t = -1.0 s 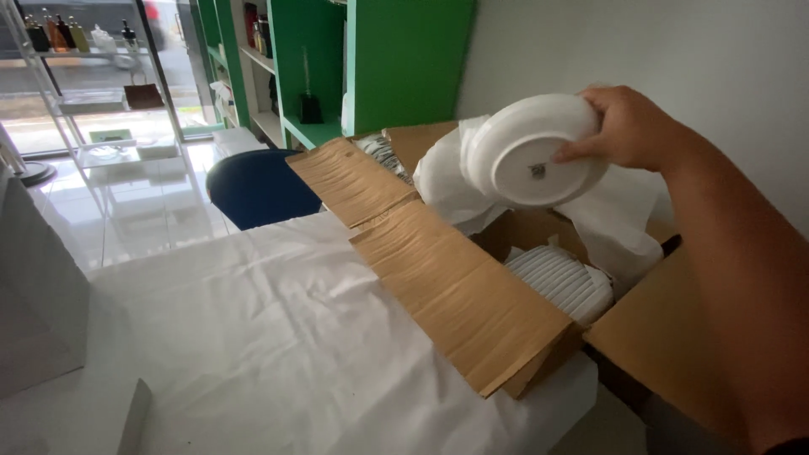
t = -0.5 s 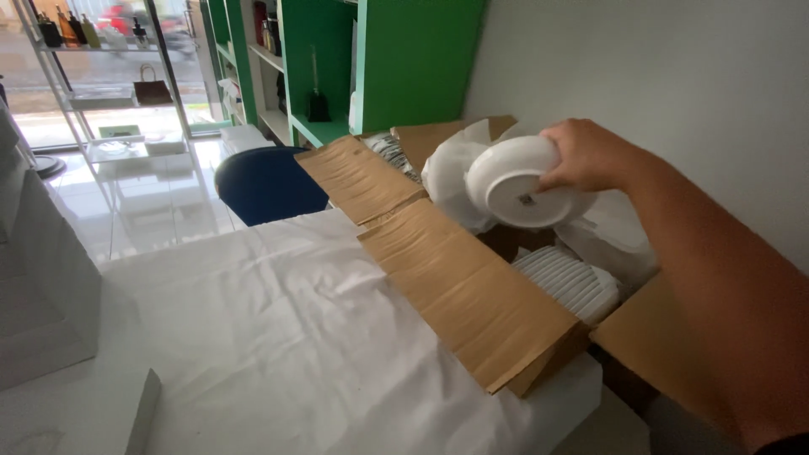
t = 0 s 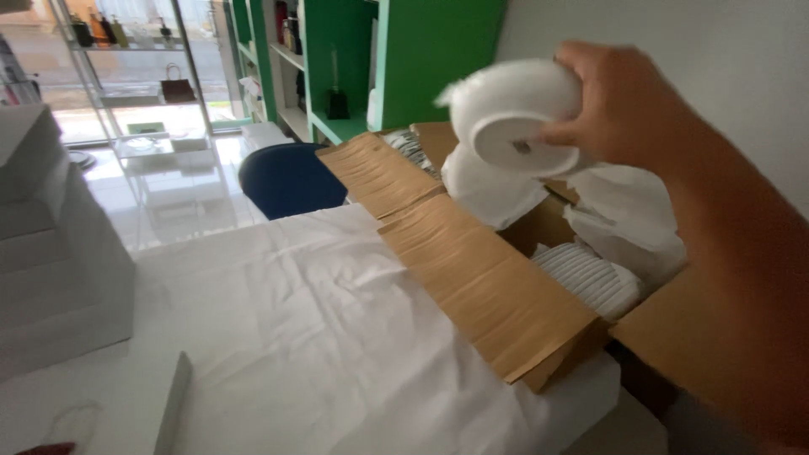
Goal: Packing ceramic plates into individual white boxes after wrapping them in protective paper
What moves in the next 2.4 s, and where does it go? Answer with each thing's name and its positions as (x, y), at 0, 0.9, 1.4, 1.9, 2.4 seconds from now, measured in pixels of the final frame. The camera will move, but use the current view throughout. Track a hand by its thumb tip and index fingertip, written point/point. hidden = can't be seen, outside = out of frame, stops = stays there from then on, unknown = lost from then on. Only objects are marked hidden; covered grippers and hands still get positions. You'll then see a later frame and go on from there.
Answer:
stack of blue floral ceramic plates: (521, 120) (288, 393) (293, 417) (300, 428) (289, 444)
thin white protective paper sheet: (447, 95) (276, 340) (273, 354) (273, 353) (299, 345)
right hand: (538, 142)/(570, 97) (290, 448)/outside outside outside outside/(324, 396)

